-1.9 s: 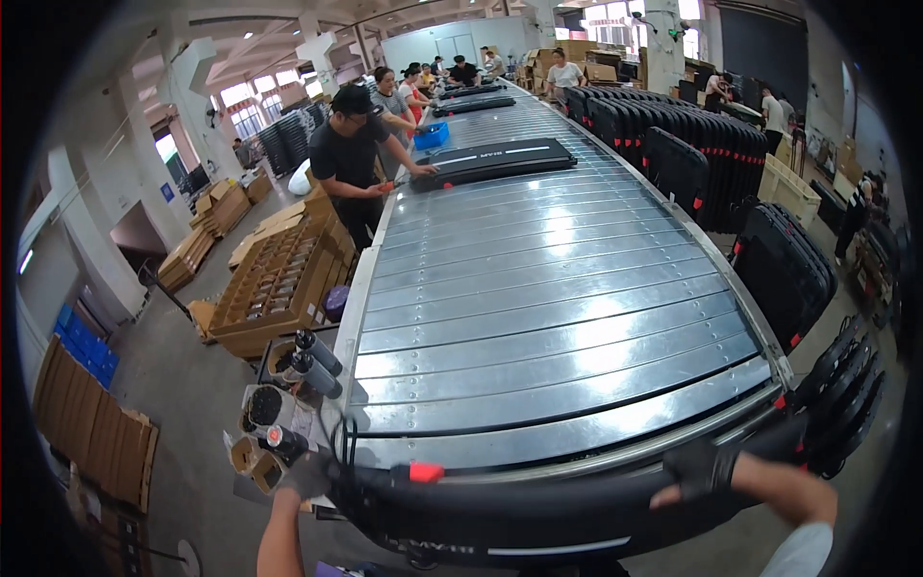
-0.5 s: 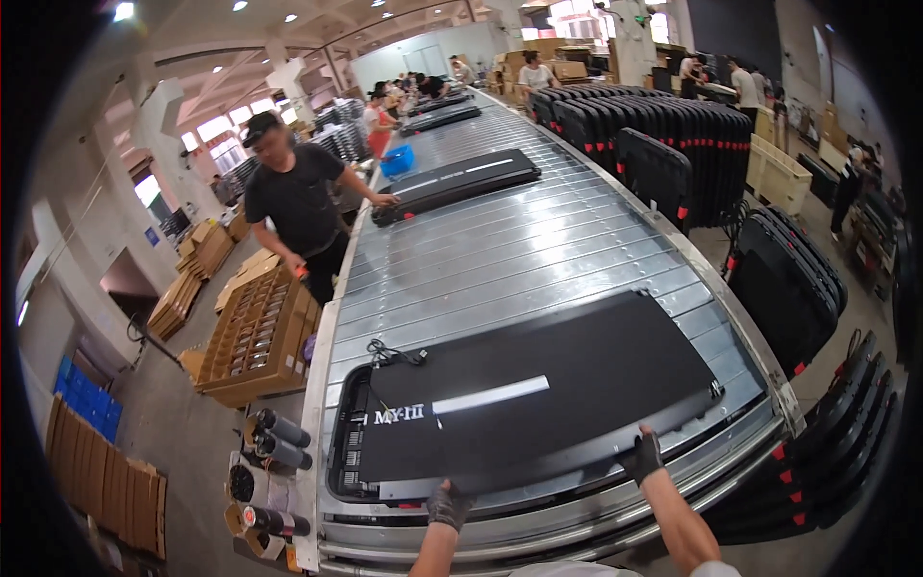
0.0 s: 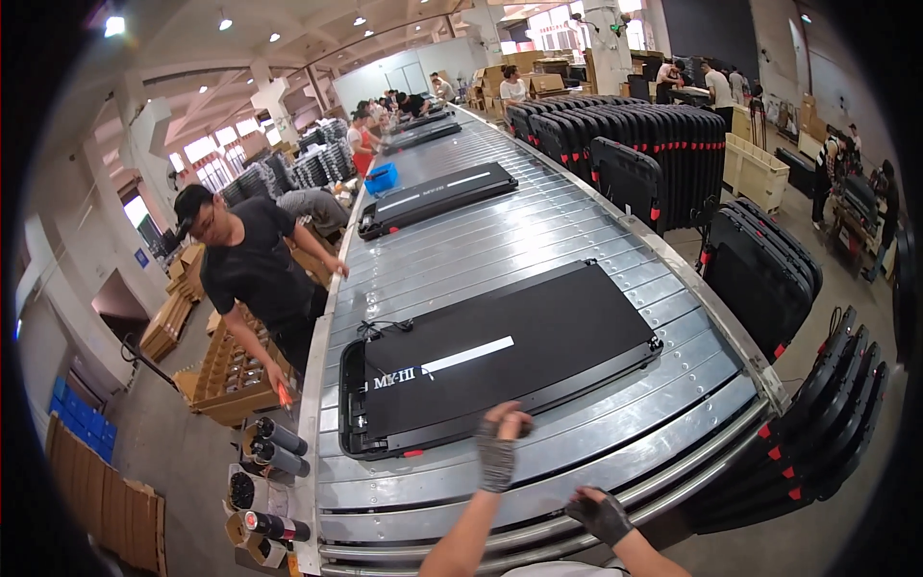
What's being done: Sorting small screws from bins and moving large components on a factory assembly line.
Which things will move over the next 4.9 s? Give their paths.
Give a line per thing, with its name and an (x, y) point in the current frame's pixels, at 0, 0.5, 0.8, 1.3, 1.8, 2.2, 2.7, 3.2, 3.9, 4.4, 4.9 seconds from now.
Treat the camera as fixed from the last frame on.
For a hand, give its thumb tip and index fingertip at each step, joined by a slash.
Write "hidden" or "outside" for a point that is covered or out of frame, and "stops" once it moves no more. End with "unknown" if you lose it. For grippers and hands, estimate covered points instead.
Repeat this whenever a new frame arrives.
black treadmill deck with white label: (808, 469) (808, 469) (808, 469) (802, 437) (798, 480) (778, 534) (746, 559) outside outside outside (526, 501)
left hand: (515, 415)/(518, 405) (786, 454)/(790, 448) unknown
right hand: (589, 491)/(582, 490) outside/(708, 575) unknown

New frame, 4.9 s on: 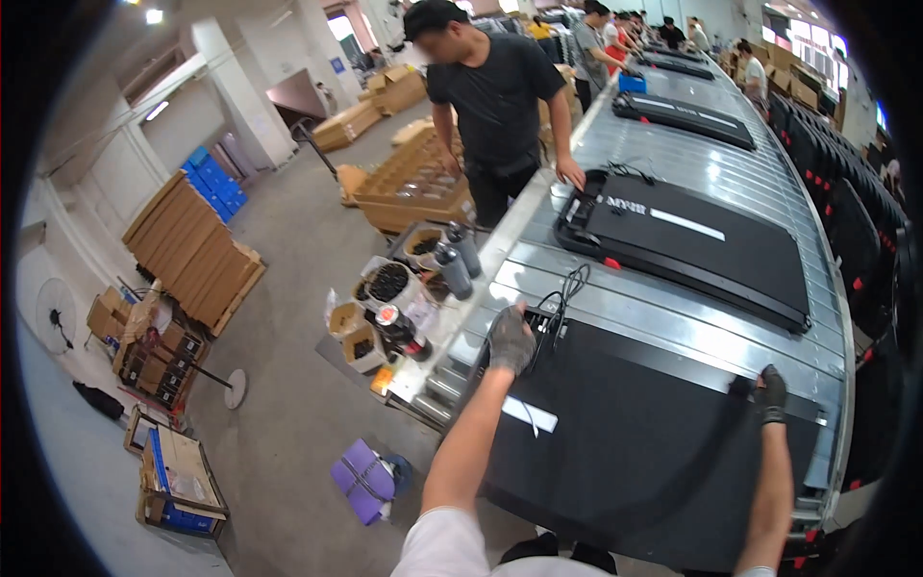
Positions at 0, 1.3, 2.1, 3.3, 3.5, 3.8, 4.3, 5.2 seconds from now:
black treadmill deck with white label: (635, 440) (632, 397) (610, 391) stops
small black screws: hidden hidden hidden hidden hidden hidden (323, 343) (309, 371)
left hand: (513, 333)/(511, 319) (545, 448)/(546, 458) (382, 532)/(378, 531) (319, 348)/(322, 346) (326, 357)/(330, 355) (326, 357)/(333, 350) (322, 346)/(324, 342) (306, 372)/(310, 370)
right hand: (742, 383)/(750, 384) (721, 496)/(701, 504) (534, 524)/(536, 525) (402, 452)/(405, 457) (368, 468)/(371, 472) (347, 463)/(350, 467) (332, 375)/(334, 368) (339, 367)/(341, 363)

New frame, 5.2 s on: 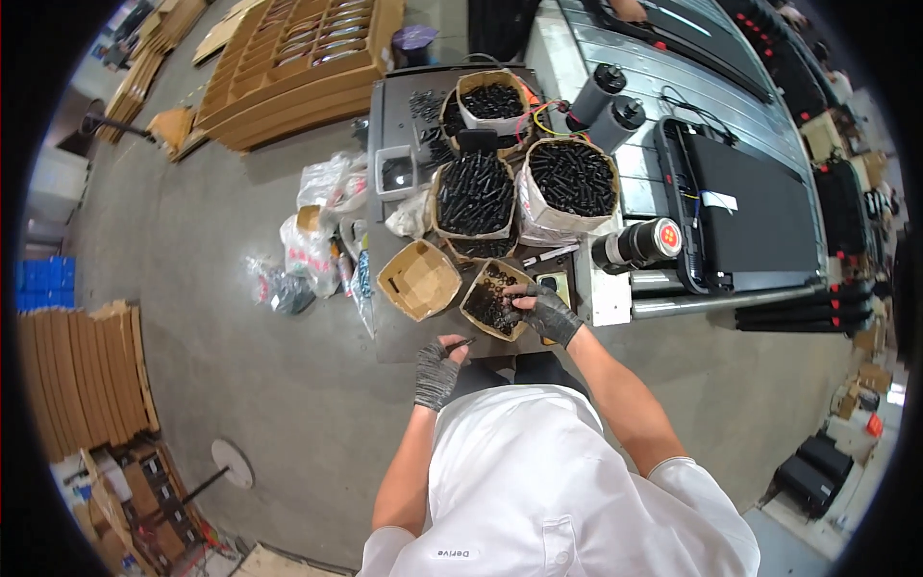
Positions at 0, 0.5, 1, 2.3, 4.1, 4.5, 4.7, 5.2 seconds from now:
small black screws: (464, 343) (448, 328) (443, 349) (479, 313) (490, 310) (493, 313) (493, 315) (491, 326)
left hand: (464, 348)/(462, 341) (458, 330)/(456, 324) (448, 351)/(447, 346) (474, 315)/(475, 309) (486, 316)/(483, 311) (486, 313)/(487, 310) (484, 311)/(486, 308) (484, 322)/(491, 319)
right hand: (517, 304)/(506, 295) (519, 309)/(511, 281) (507, 309)/(509, 306) (514, 326)/(506, 318) (517, 316)/(510, 307) (507, 320)/(500, 310) (505, 320)/(500, 307) (531, 317)/(518, 306)

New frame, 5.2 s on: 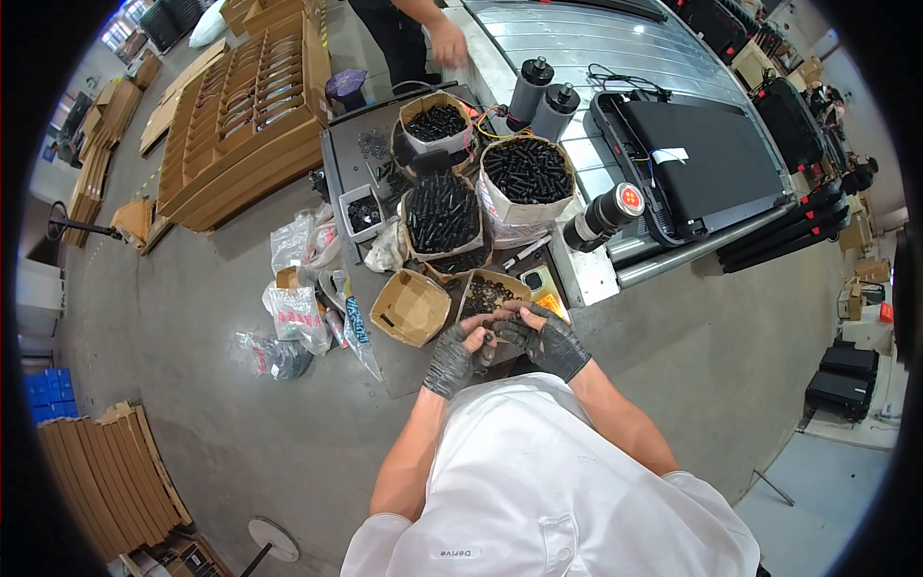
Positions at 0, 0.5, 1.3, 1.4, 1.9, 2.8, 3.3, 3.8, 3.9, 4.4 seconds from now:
small black screws: (489, 330) (501, 335) (503, 331) (503, 332) (498, 326) (500, 320) (485, 304) (438, 332) (437, 349) (441, 352)
left hand: (482, 328)/(488, 324) (495, 335)/(493, 332) (499, 337)/(496, 336) (499, 337)/(496, 335) (498, 330)/(503, 321) (496, 325)/(501, 314) (488, 311)/(487, 297) (443, 332)/(444, 321) (444, 347)/(444, 337) (442, 351)/(444, 343)
right hand: (525, 311)/(509, 305) (522, 321)/(515, 316) (512, 335)/(508, 327) (511, 336)/(507, 325) (508, 332)/(505, 322) (506, 330)/(507, 320) (495, 307)/(492, 298) (452, 209)/(449, 204) (450, 210)/(446, 208) (447, 176)/(441, 174)

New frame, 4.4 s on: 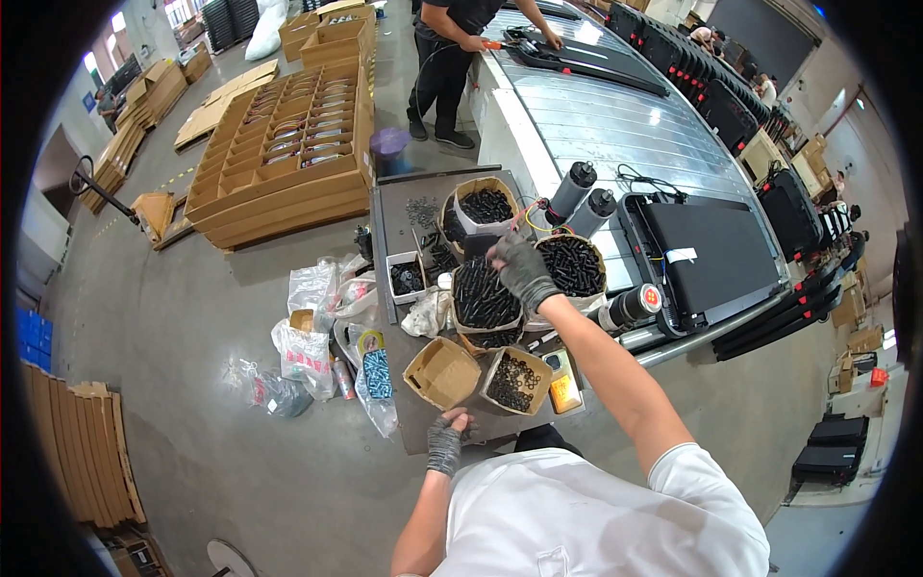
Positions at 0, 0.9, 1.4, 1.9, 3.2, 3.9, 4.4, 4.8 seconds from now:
clear plastic bag with red and green print: (303, 356) (303, 356) (303, 356) (303, 356) (248, 381) (401, 375) (378, 355) (379, 353)
left hand: (463, 418)/(464, 411) (388, 484)/(386, 477) (314, 432)/(313, 427) (321, 364)/(318, 348) (201, 378)/(207, 360) (273, 377)/(302, 366) (350, 348)/(371, 351) (388, 344)/(394, 341)
right hand: (497, 262)/(491, 259) (472, 452)/(473, 452) (380, 475)/(383, 476) (350, 503)/(352, 503) (191, 426)/(197, 404) (433, 366)/(431, 355) (439, 355)/(432, 356) (457, 377)/(440, 357)

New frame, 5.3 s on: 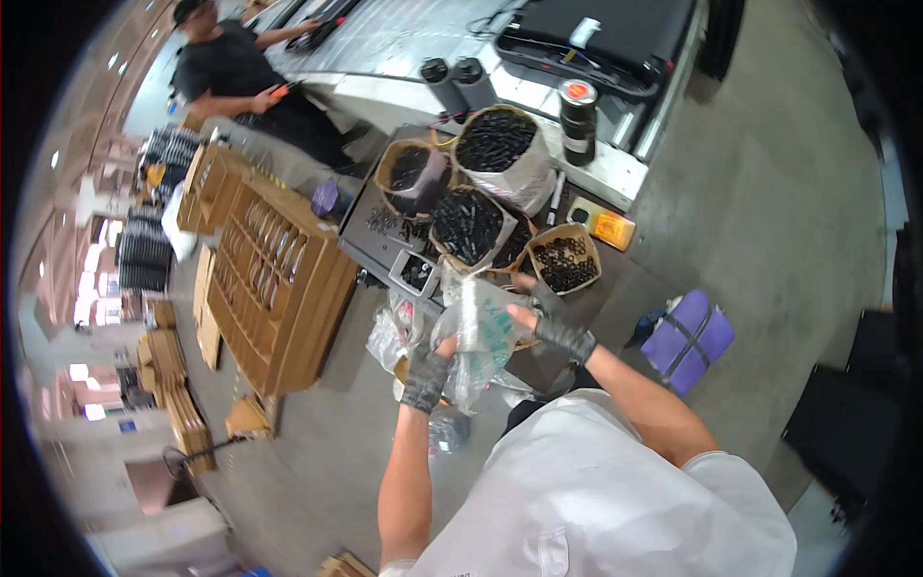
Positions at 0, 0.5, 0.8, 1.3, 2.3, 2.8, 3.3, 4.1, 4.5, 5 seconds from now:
clear plastic bag with red and green print: (479, 332) (517, 300) (523, 284) (543, 261) (620, 241) (414, 310) (495, 385) (505, 429) (475, 422) (489, 397)
left hand: (455, 339)/(452, 325) (459, 351)/(425, 324) (471, 359)/(434, 325) (490, 373)/(476, 351) (545, 357)/(484, 321) (417, 382)/(410, 367) (517, 421)/(513, 414) (470, 456)/(474, 455) (429, 453)/(417, 442) (449, 428)/(422, 399)
right hand: (510, 308)/(510, 283) (526, 257)/(524, 257) (533, 258)/(532, 262) (576, 235)/(564, 222) (596, 278)/(592, 257) (496, 315)/(486, 289) (498, 443)/(474, 412) (473, 455)/(469, 425) (439, 444)/(437, 418) (447, 413)/(444, 401)

